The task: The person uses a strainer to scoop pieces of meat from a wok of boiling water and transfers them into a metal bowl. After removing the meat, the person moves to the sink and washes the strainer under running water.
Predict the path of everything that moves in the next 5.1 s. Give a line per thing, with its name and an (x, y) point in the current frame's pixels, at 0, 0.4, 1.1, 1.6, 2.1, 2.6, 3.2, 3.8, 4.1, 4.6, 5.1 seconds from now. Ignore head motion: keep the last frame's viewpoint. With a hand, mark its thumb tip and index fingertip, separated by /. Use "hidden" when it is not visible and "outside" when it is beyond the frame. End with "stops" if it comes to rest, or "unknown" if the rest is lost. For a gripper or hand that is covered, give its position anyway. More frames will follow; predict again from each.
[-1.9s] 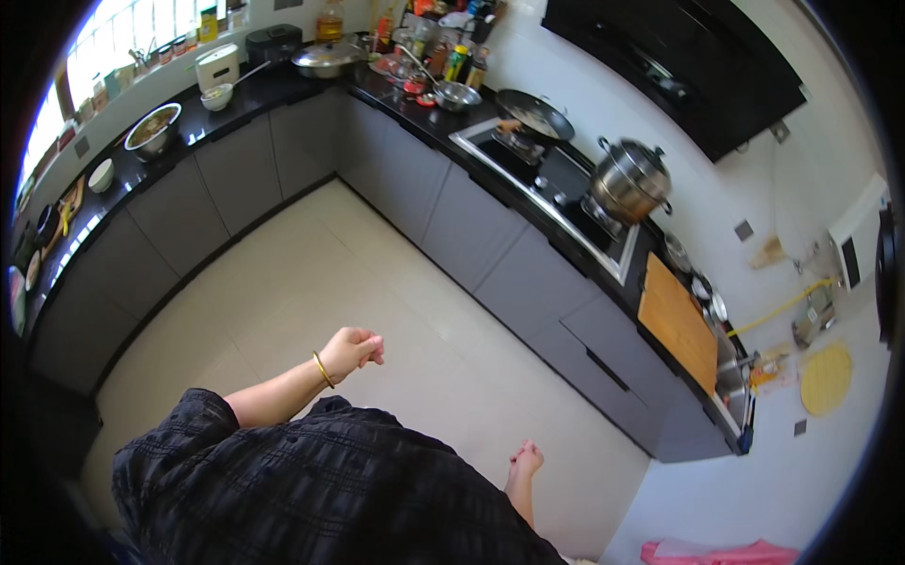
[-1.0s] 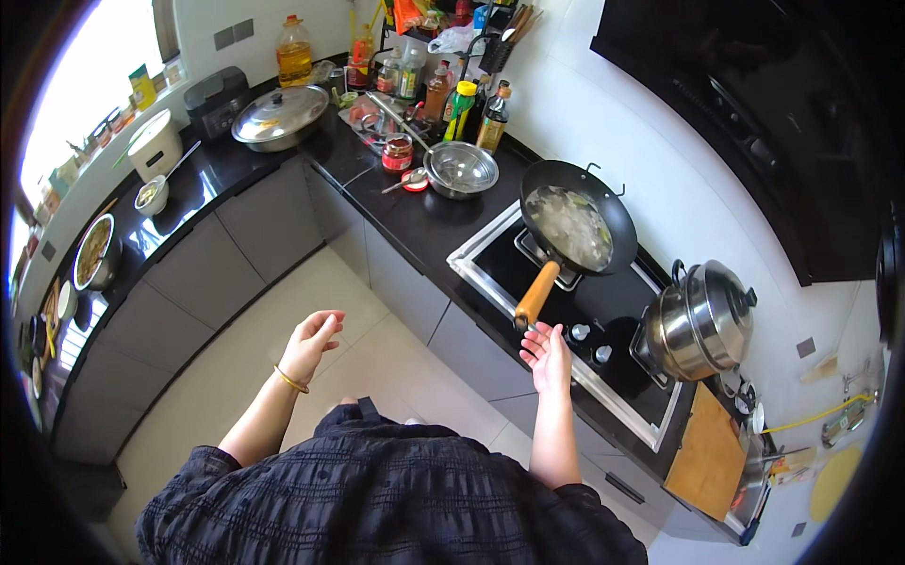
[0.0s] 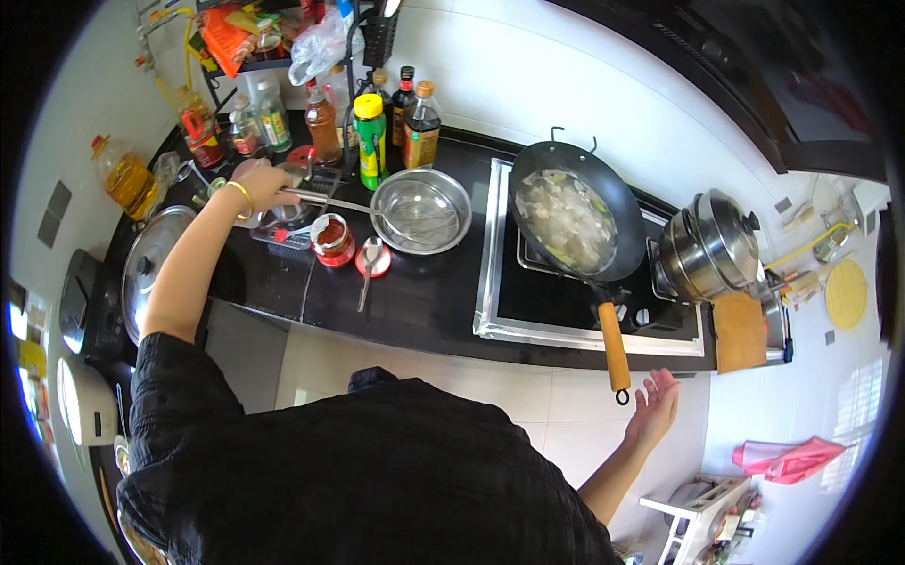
long-handled wire strainer: (409, 215) (425, 190) (636, 146) (608, 187) (565, 182) (595, 183) (557, 193) (571, 202) (554, 215) (565, 189) (545, 201)
left hand: (291, 205)/(281, 196) (267, 237)/(254, 237) (625, 374)/(604, 327) (637, 345)/(612, 336) (630, 348)/(613, 338) (629, 346)/(614, 343) (631, 345)/(619, 342) (631, 345)/(619, 342) (630, 343)/(621, 346) (626, 345)/(615, 345) (625, 345)/(610, 341)
right hand: (679, 384)/(665, 371) (634, 356)/(610, 348) (656, 297)/(653, 284) (661, 283)/(666, 262) (649, 291)/(645, 269) (663, 277)/(663, 257) (647, 308)/(646, 281) (676, 337)/(675, 308) (664, 338)/(663, 308) (662, 303)/(664, 275) (661, 274)/(651, 253)

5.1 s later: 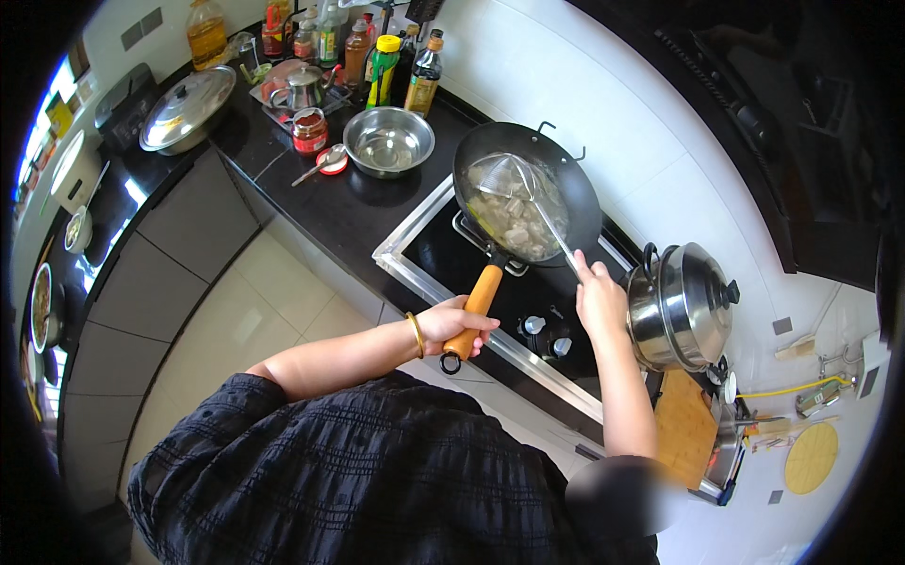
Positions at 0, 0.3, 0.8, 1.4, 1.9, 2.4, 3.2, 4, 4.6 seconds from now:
long-handled wire strainer: (511, 185) (530, 212) (589, 236) (573, 204) (533, 222) (569, 185) (546, 169) (541, 171) (577, 198)
right hand: (588, 285)/(583, 254) (642, 309)/(629, 280) (708, 308)/(688, 280) (677, 306)/(673, 268) (647, 317)/(642, 289) (630, 288)/(637, 261) (589, 284)/(598, 263) (562, 276)/(561, 262) (605, 312)/(615, 290)

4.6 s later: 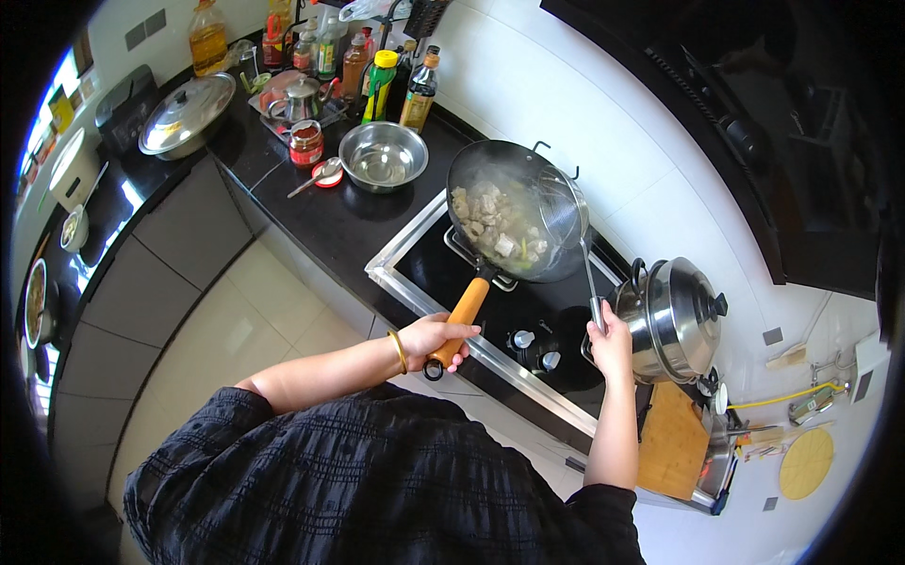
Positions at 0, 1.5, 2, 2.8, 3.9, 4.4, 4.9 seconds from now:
long-handled wire strainer: (564, 215) (492, 213) (516, 200) (549, 221) (557, 230) (532, 212) (526, 212)
right hand: (591, 325)/(601, 304) (557, 361)/(565, 327) (561, 333)/(572, 302) (640, 350)/(646, 313) (647, 325)/(643, 291) (569, 317)/(579, 289) (550, 334)/(548, 332)

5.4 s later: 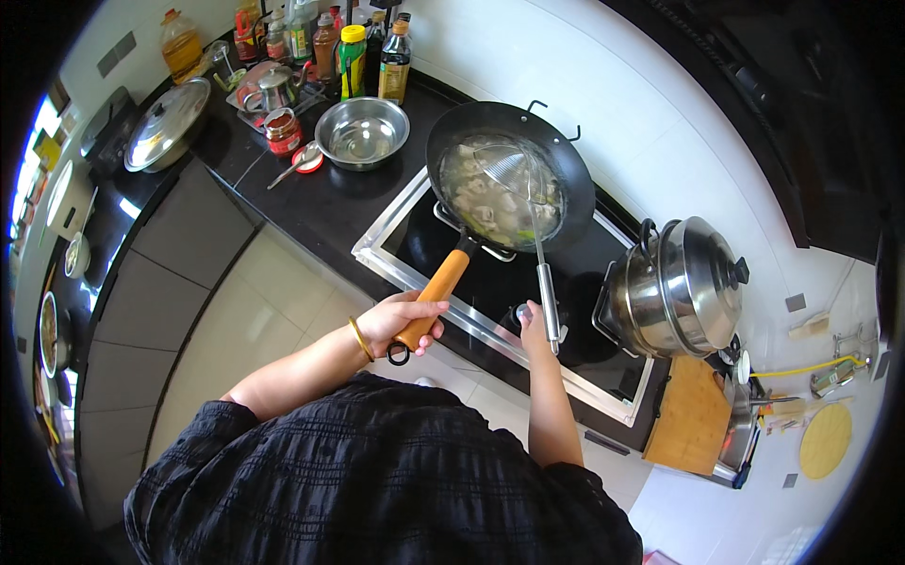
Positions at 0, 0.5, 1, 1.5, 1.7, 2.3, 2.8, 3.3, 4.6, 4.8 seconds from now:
long-handled wire strainer: (512, 174) (512, 174) (512, 174) (512, 174) (512, 174) (535, 157) (501, 160) (471, 146) (492, 153) (487, 154)
right hand: (522, 315)/(528, 303) (541, 301)/(547, 300) (559, 288)/(566, 274) (527, 300)/(535, 319) (549, 295)/(537, 321) (592, 290)/(605, 261) (547, 295)/(543, 284) (523, 282)/(517, 275) (520, 318)/(518, 300) (525, 324)/(520, 303)

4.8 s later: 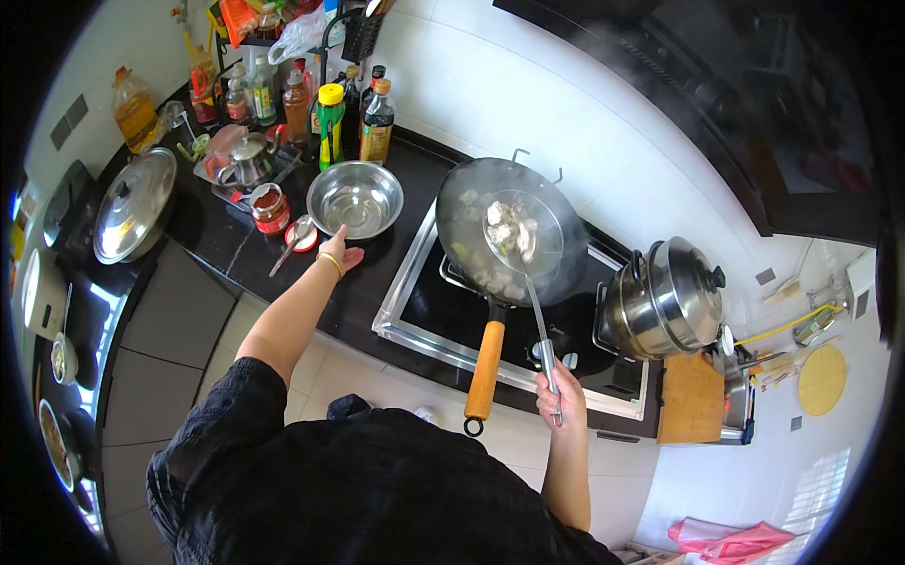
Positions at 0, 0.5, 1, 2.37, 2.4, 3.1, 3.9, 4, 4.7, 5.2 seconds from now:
long-handled wire strainer: (520, 239) (536, 231) (521, 238) (393, 250) (394, 250) (512, 209) (509, 238) (507, 251) (580, 233) (544, 271)
stainless steel bowl: (355, 201) (353, 210) (355, 214) (375, 239) (374, 239) (395, 241) (366, 270) (368, 269) stops
left hand: (343, 225)/(345, 238) (345, 239)/(345, 230) (336, 248)/(332, 232) (348, 262)/(351, 267) (349, 263)/(352, 268) (358, 268)/(359, 260) (326, 304)/(332, 308) stops
right hand: (558, 369)/(548, 351) (572, 369)/(563, 349) (575, 355)/(565, 335) (517, 375)/(518, 334) (518, 376)/(519, 335) (579, 346)/(571, 318) (565, 320)/(555, 304) (572, 324)/(558, 314) (600, 323)/(599, 303) (614, 348)/(604, 326)

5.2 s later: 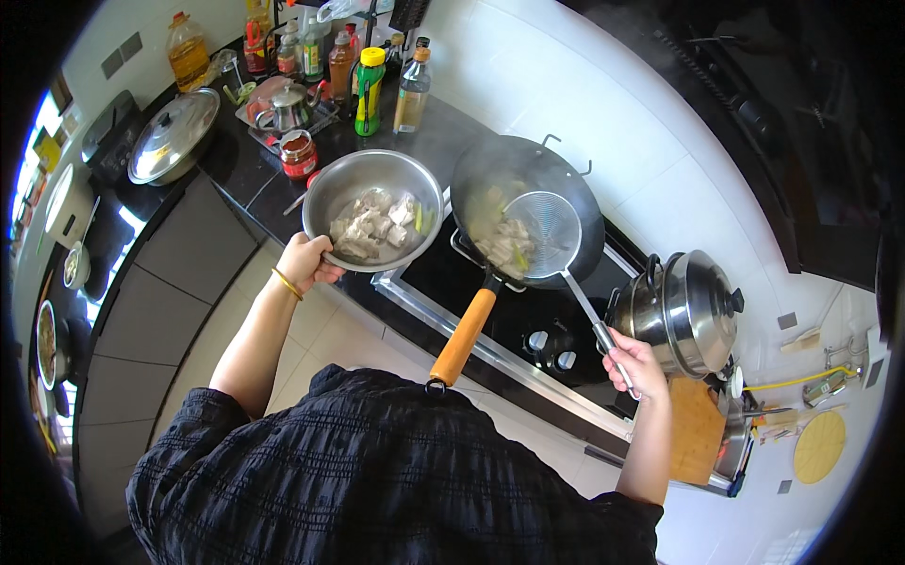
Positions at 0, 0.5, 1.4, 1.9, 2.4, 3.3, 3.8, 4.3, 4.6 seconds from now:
long-handled wire strainer: (542, 240) (505, 224) (532, 209) (535, 214) (531, 213) (433, 187) (451, 176) (476, 187) (551, 197)
left hand: (329, 242)/(336, 249) (332, 241)/(338, 246) (334, 236)/(342, 242) (337, 244)/(347, 250) (339, 245)/(346, 247) (349, 239)/(353, 245) (348, 240)/(352, 245) (341, 238)/(348, 242) (335, 242)/(341, 244)
right hand: (611, 349)/(605, 325) (598, 328)/(580, 313) (580, 338)/(569, 316) (575, 344)/(567, 322) (583, 352)/(571, 328) (504, 382)/(516, 342) (500, 387)/(518, 345) (544, 373)/(537, 340) (584, 348)/(580, 322)

